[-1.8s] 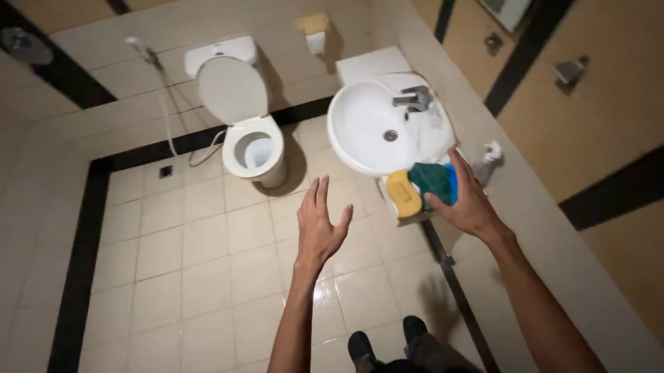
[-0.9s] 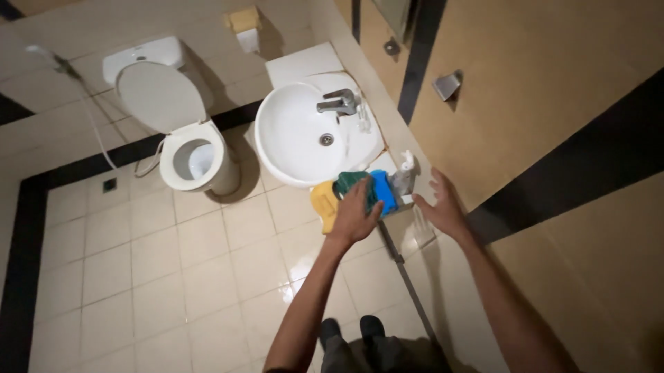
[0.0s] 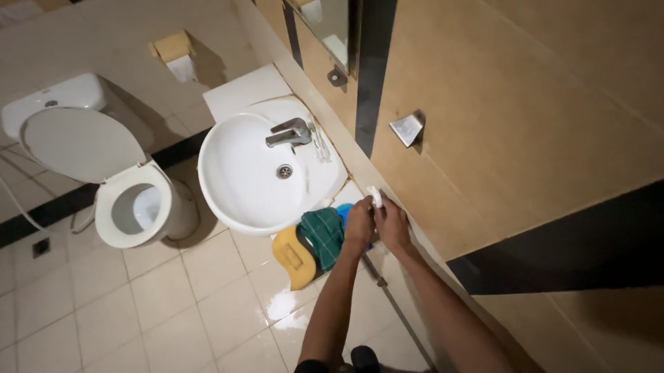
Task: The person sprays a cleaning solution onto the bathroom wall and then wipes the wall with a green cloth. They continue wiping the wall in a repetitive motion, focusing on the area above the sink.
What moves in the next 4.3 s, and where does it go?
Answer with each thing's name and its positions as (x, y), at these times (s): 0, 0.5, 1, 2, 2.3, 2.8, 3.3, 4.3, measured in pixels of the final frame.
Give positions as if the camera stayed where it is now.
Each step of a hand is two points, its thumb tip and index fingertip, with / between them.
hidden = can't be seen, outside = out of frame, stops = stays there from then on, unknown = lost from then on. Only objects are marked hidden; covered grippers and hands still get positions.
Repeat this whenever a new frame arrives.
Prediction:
clear spray bottle with white trigger: (375, 206) (385, 211) (376, 234) (248, 341) (316, 352) outside hidden hidden
left hand: (373, 211)/(375, 202) (380, 212)/(380, 205) (372, 205)/(376, 189) (335, 230)/(324, 214) (375, 244)/(371, 217) (562, 365)/(579, 305) outside outside
right hand: (376, 206)/(376, 199) (380, 208)/(380, 203) (372, 203)/(377, 188) (296, 216)/(315, 164) (340, 224)/(360, 178) (567, 309)/(607, 287) outside outside

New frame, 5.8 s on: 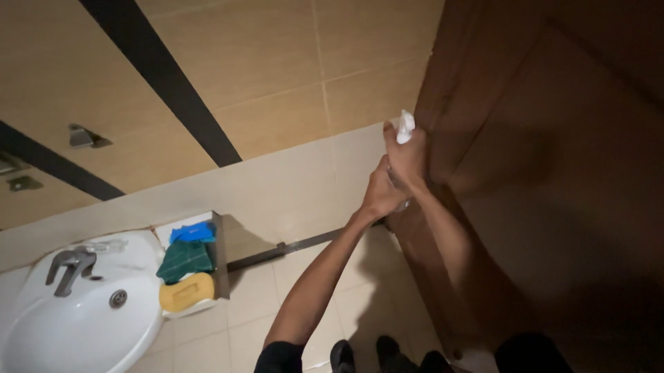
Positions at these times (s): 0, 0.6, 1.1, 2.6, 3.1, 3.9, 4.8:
clear spray bottle with white trigger: (402, 150) (362, 168) (311, 180) (256, 231) (289, 215) (361, 213) (290, 247)
left hand: (416, 188)/(400, 157) (384, 199)/(366, 173) (334, 211)/(320, 186) (281, 249)/(261, 227) (311, 241)/(290, 215) (372, 241)/(359, 210) (311, 265)/(293, 245)
right hand: (387, 126)/(393, 141) (347, 147)/(354, 138) (294, 165)/(299, 165) (235, 216)/(244, 215) (272, 205)/(277, 197) (349, 193)/(351, 189) (268, 233)/(278, 223)

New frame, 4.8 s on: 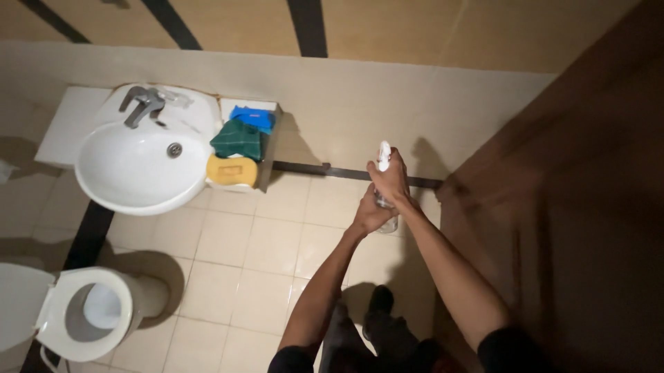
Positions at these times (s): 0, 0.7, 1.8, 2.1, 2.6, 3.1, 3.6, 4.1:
clear spray bottle with white trigger: (385, 184) (348, 189) (416, 201) (438, 208) (457, 211) (454, 192) (456, 152) (436, 110)
left hand: (401, 210)/(383, 181) (368, 212)/(346, 187) (426, 231)/(413, 199) (446, 237)/(433, 203) (462, 243)/(451, 205) (455, 223)/(442, 184) (458, 190)/(451, 154) (441, 150)/(436, 109)
right hand: (370, 163)/(381, 155) (334, 170)/(341, 165) (410, 176)/(417, 174) (432, 183)/(435, 185) (451, 183)/(450, 189) (449, 164)/(452, 162) (452, 126)/(458, 123) (425, 83)/(431, 89)

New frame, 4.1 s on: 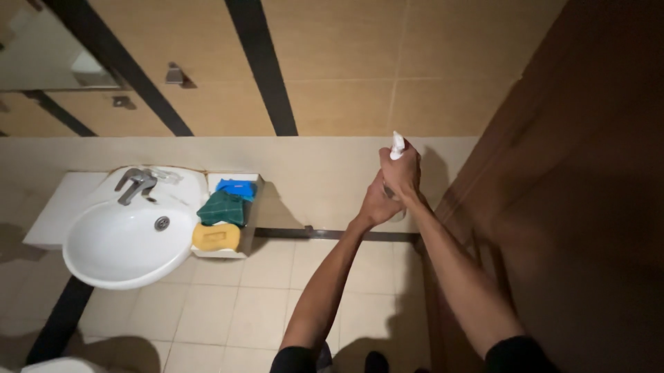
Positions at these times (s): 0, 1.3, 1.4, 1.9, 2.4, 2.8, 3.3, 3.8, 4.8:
clear spray bottle with white trigger: (395, 169) (230, 205) (229, 205) (228, 206) (230, 208) (228, 208) (233, 208) (279, 135) (279, 135)
green checked cloth: (222, 209) (222, 209) (222, 209) (222, 209) (222, 209) (222, 209) (222, 209) (173, 234) (136, 228)
left hand: (407, 201)/(398, 168) (258, 217)/(237, 200) (261, 218)/(237, 201) (258, 220)/(241, 213) (253, 221)/(237, 212) (254, 224)/(237, 215) (257, 223)/(233, 211) (230, 254)/(217, 243) (190, 251)/(180, 232)
right hand: (384, 150)/(390, 153) (232, 206)/(230, 192) (231, 205)/(229, 191) (233, 213)/(226, 202) (238, 214)/(235, 202) (239, 214)/(236, 205) (251, 217)/(249, 205) (229, 250)/(218, 236) (203, 237)/(190, 229)

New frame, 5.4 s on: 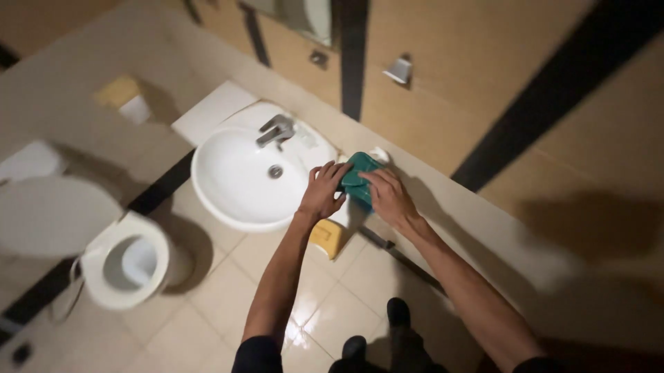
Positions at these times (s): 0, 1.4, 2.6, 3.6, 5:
green checked cloth: (359, 177) outside (564, 35) outside outside
left hand: (344, 197)/(350, 162) (597, 46)/(658, 12) (506, 52)/(518, 12) outside outside
right hand: (373, 184)/(361, 173) outside (548, 44)/(544, 10) outside outside

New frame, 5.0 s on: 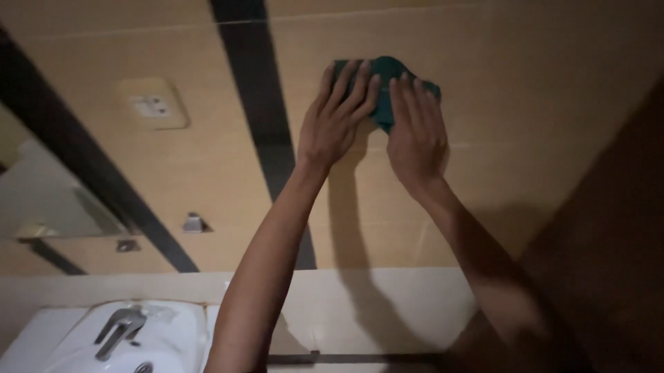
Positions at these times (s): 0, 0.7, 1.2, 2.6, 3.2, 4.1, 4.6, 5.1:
green checked cloth: (385, 91) (258, 139) (326, 141) (434, 175) (340, 172) (308, 220) (400, 190) (486, 240)
left hand: (352, 108)/(378, 74) (255, 167)/(242, 138) (314, 171)/(313, 144) (423, 181)/(441, 160) (323, 180)/(336, 156) (291, 247)/(295, 220) (378, 217)/(389, 189) (468, 249)/(479, 230)
right hand: (402, 115)/(397, 81) (272, 154)/(248, 132) (342, 155)/(323, 133) (446, 204)/(452, 171) (358, 190)/(352, 167) (325, 232)/(306, 211) (423, 203)/(408, 182) (486, 262)/(491, 238)

